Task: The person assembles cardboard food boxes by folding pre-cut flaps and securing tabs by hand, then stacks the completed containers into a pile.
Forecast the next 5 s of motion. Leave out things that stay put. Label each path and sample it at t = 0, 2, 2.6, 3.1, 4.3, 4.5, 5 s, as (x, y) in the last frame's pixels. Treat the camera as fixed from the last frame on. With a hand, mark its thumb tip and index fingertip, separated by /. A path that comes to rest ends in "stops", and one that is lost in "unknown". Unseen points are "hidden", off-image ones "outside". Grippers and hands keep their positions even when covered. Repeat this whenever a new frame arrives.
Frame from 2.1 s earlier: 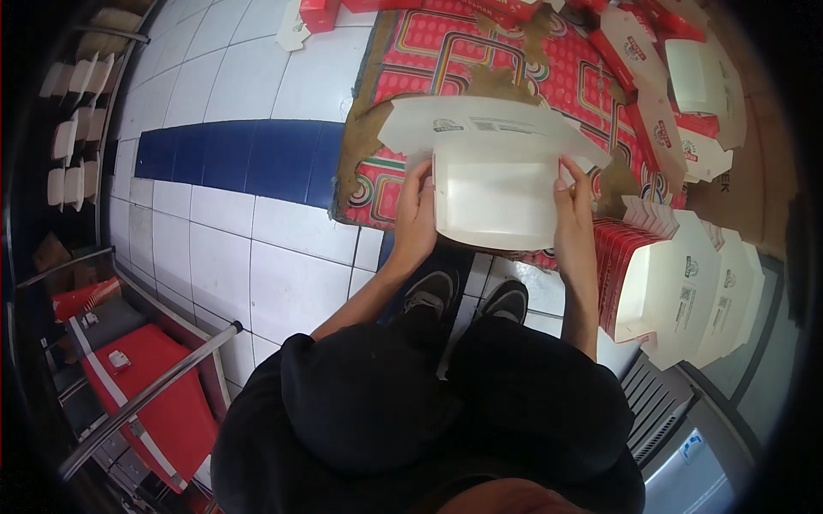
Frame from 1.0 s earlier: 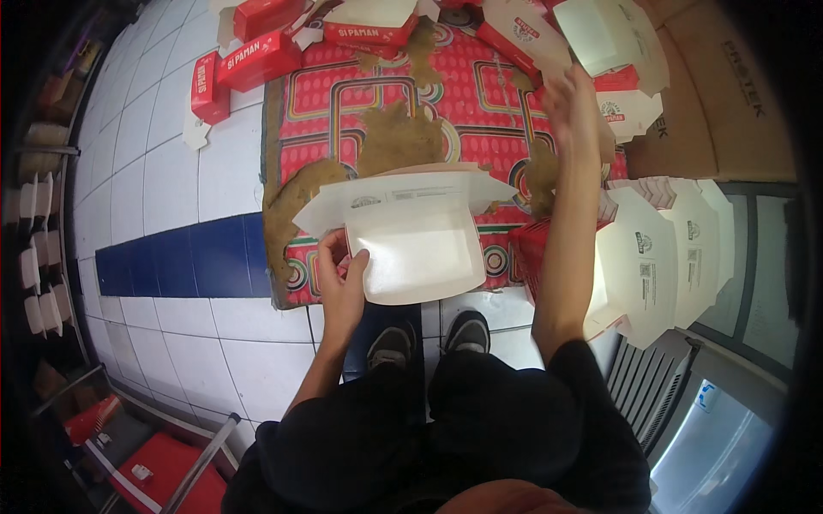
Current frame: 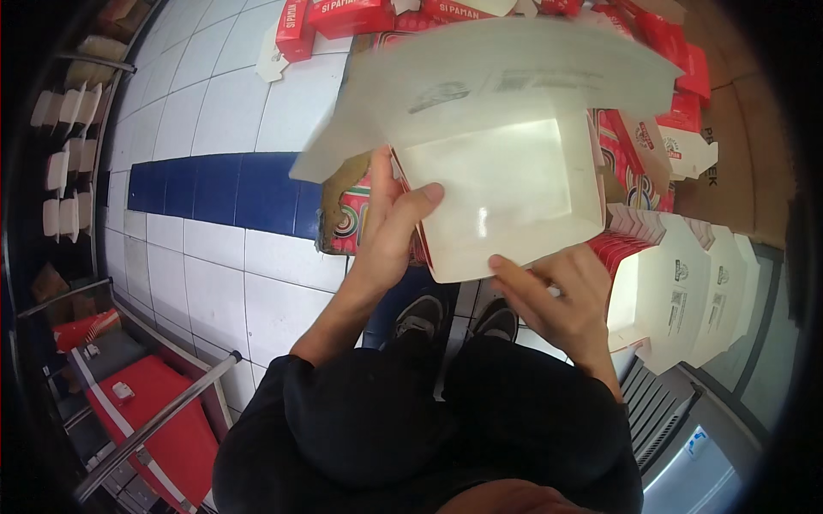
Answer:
stack of nested red and white food boxes: hidden (478, 231) (474, 230) (473, 228) (472, 206) (441, 251) (483, 232)
red and white cardboard food box: (495, 180) (482, 221) (478, 221) (476, 221) (472, 200) hidden hidden
red and white cardboard food box: (646, 152) (646, 152) (646, 152) (605, 130) (530, 319) (490, 226) (479, 228)
left hand: (434, 184)/(421, 132) (421, 219)/(415, 185) (411, 220)/(411, 190) (413, 220)/(412, 188) (421, 201)/(421, 185) (419, 203)/(419, 185) (404, 205)/(412, 187)
right hand: (519, 287)/(518, 250) (546, 198)/(541, 206) (657, 127)/(667, 130) (605, 102)/(605, 104) (666, 227)/(658, 204) (580, 204)/(582, 189) (558, 204)/(548, 193)

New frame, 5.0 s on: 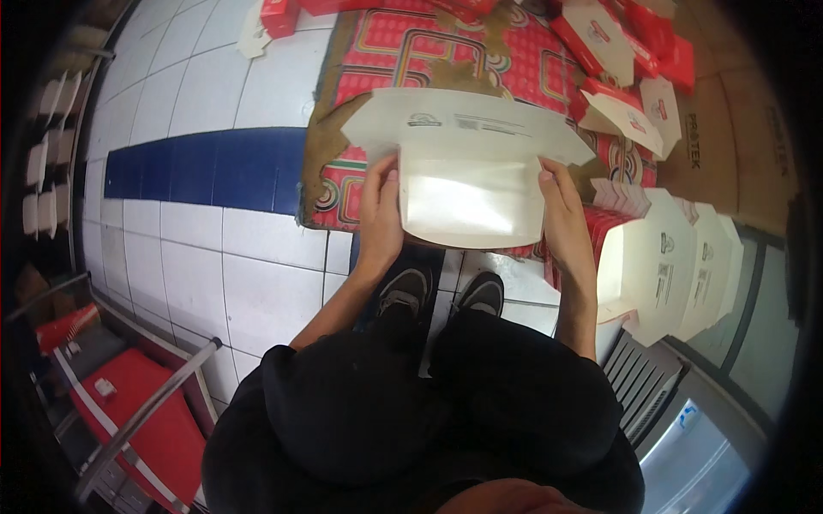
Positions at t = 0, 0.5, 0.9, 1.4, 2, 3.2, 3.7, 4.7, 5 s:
stack of nested red and white food boxes: (469, 199) (474, 199) (484, 187) (485, 195) (491, 199) (514, 206) (583, 255) stops
red and white cardboard food box: (469, 189) (472, 192) (479, 182) (479, 191) (488, 194) (516, 205) (583, 254) (593, 256) (593, 256)
red and white cardboard food box: (620, 116) (620, 116) (620, 116) (620, 116) (620, 116) (620, 116) (620, 116) (518, 103) (424, 130)
left hand: (390, 173)/(397, 156) (407, 174)/(400, 156) (413, 178)/(399, 152) (398, 165)/(399, 153) (407, 164)/(403, 153) (422, 175)/(434, 155) (555, 190)/(564, 190) (485, 85)/(473, 80) (384, 119)/(376, 129)
right hand: (545, 173)/(534, 163) (531, 178)/(530, 175) (543, 182)/(535, 187) (527, 199)/(522, 196) (527, 192)/(520, 192) (525, 250)/(528, 233) (543, 291)/(542, 286) (704, 142)/(712, 144) (665, 126)/(669, 130)

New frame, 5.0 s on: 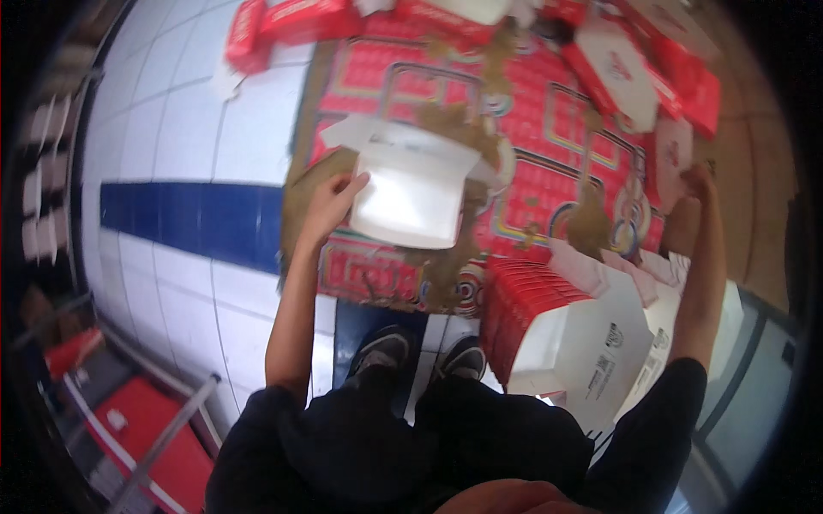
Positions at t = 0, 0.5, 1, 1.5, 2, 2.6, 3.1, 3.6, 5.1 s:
red and white cardboard food box: (409, 193) (371, 212) (389, 221) (400, 227) (398, 209) (384, 205) (361, 102) (379, 33) outside
red and white cardboard food box: (671, 161) (593, 189) (415, 202) (405, 173) (405, 189) (393, 197) (384, 100) (409, 30) outside
left hand: (366, 180)/(361, 184) (490, 259)/(434, 181) (343, 210)/(326, 171) (343, 175)/(347, 167) (349, 186)/(346, 172) (335, 181)/(333, 165) (295, 95)/(307, 77) (233, 223)/(212, 222) (213, 32)/(216, 32)
right hand: (681, 165)/(684, 167) (681, 166)/(659, 145) (514, 189)/(546, 150) (455, 142)/(467, 138) (455, 161)/(461, 158) (448, 173)/(452, 167) (430, 83)/(459, 66) (449, 34)/(437, 40) outside

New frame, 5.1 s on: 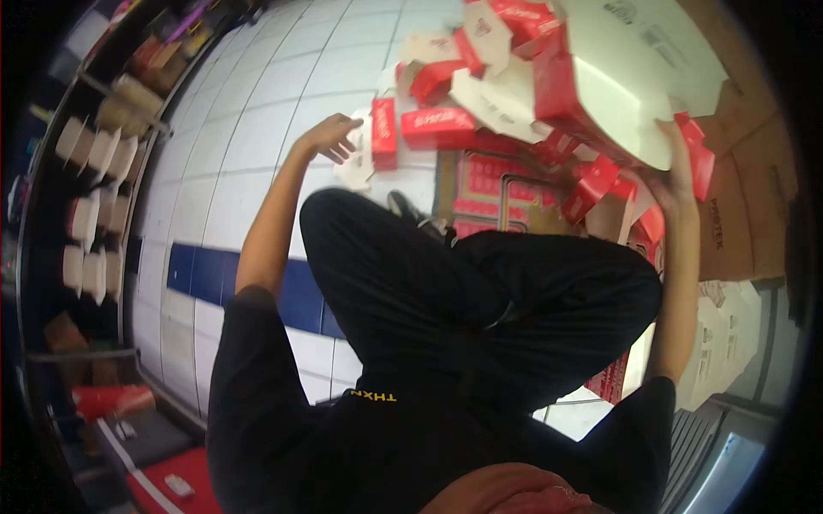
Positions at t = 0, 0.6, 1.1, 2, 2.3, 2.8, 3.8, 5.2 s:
red and white cardboard food box: (604, 100) (663, 159) (567, 172) (524, 190) (522, 195) (509, 192) (492, 195) (470, 180)
red and white cardboard food box: (617, 90) (675, 156) (575, 165) (522, 182) (521, 189) (508, 185) (493, 192) (471, 171)
red and white cardboard food box: hidden (584, 101) (482, 190) (469, 210) (470, 212) (469, 215) hidden hidden
red and white cardboard food box: hidden hidden hidden (592, 155) (592, 155) (592, 155) (592, 155) (605, 175)
left hand: (364, 121)/(353, 121) (563, 123)/(537, 94) (489, 223)/(445, 220) (462, 181)/(474, 186) (459, 181)/(473, 184) (439, 175)/(468, 180) (453, 172)/(467, 178) (437, 175)/(433, 179)
right hand: (662, 119)/(639, 113) (687, 202)/(677, 186) (626, 188)/(614, 180) (567, 171)/(566, 162) (568, 178)/(568, 166) (550, 177)/(548, 172) (533, 178)/(528, 182) (575, 203)/(561, 209)

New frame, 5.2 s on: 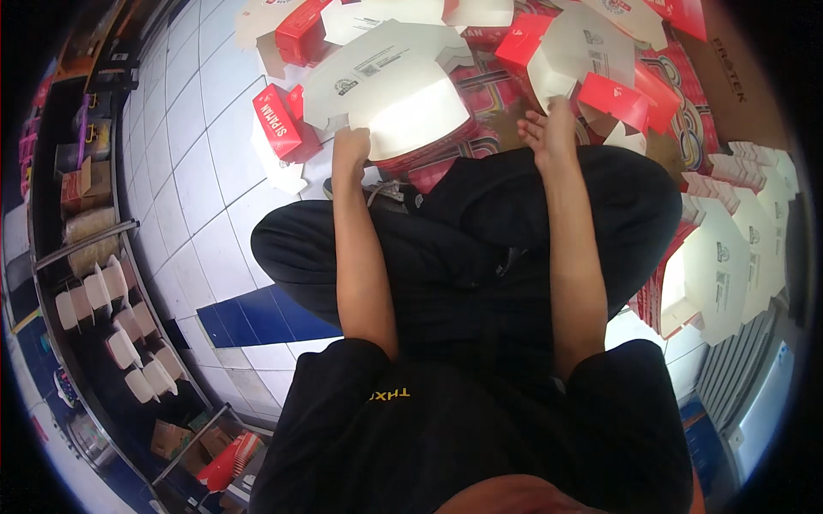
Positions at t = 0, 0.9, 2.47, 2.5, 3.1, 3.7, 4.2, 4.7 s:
red and white cardboard food box: (405, 113) (452, 131) hidden hidden hidden hidden hidden hidden
red and white cardboard food box: (401, 103) (449, 122) hidden hidden hidden hidden hidden hidden
red and white cardboard food box: (562, 58) (505, 62) (431, 114) (433, 114) (443, 125) (439, 121) (358, 129) hidden
red Si Paman food box: (280, 128) (280, 128) (280, 128) (280, 128) (280, 128) (276, 127) (450, 91) (440, 111)
left hand: (365, 132)/(366, 133) (395, 112)/(404, 119) (394, 124)/(398, 116) (393, 124)/(397, 115) (387, 125)/(397, 119) (287, 125)/(288, 132) (418, 171)/(408, 171) (400, 158)/(384, 147)
right hand: (540, 92)/(526, 103) (580, 63)/(554, 50) (506, 78)/(504, 81) (507, 80)/(504, 82) (504, 86)/(509, 84) (487, 80)/(506, 77) (545, 45)/(508, 47) (500, 64)/(496, 62)

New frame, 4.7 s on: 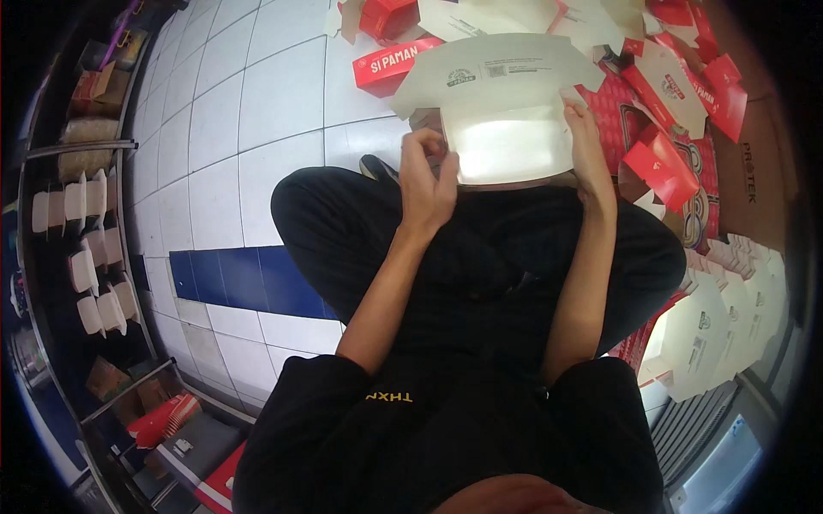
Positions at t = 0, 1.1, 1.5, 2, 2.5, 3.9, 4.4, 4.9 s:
red Si Paman food box: (505, 128) (500, 141) (501, 137) (509, 157) (509, 157) (483, 131) hidden hidden
red Si Paman food box: (392, 66) (392, 66) (392, 66) (341, 58) (561, 110) (565, 96) (501, 128) (508, 138)
left hand: (459, 157)/(445, 141) (444, 135)/(440, 127) (392, 86)/(370, 61) (346, 94)/(274, 51) (523, 176)/(570, 155) (475, 150)/(465, 127) (442, 136)/(439, 128) (456, 140)/(447, 127)
right hand: (571, 108)/(563, 104) (563, 125)/(557, 118) (563, 118)/(567, 124) (578, 107)/(557, 103) (624, 107)/(597, 83) (651, 123)/(633, 99) (565, 114)/(559, 98) (569, 125)/(562, 117)

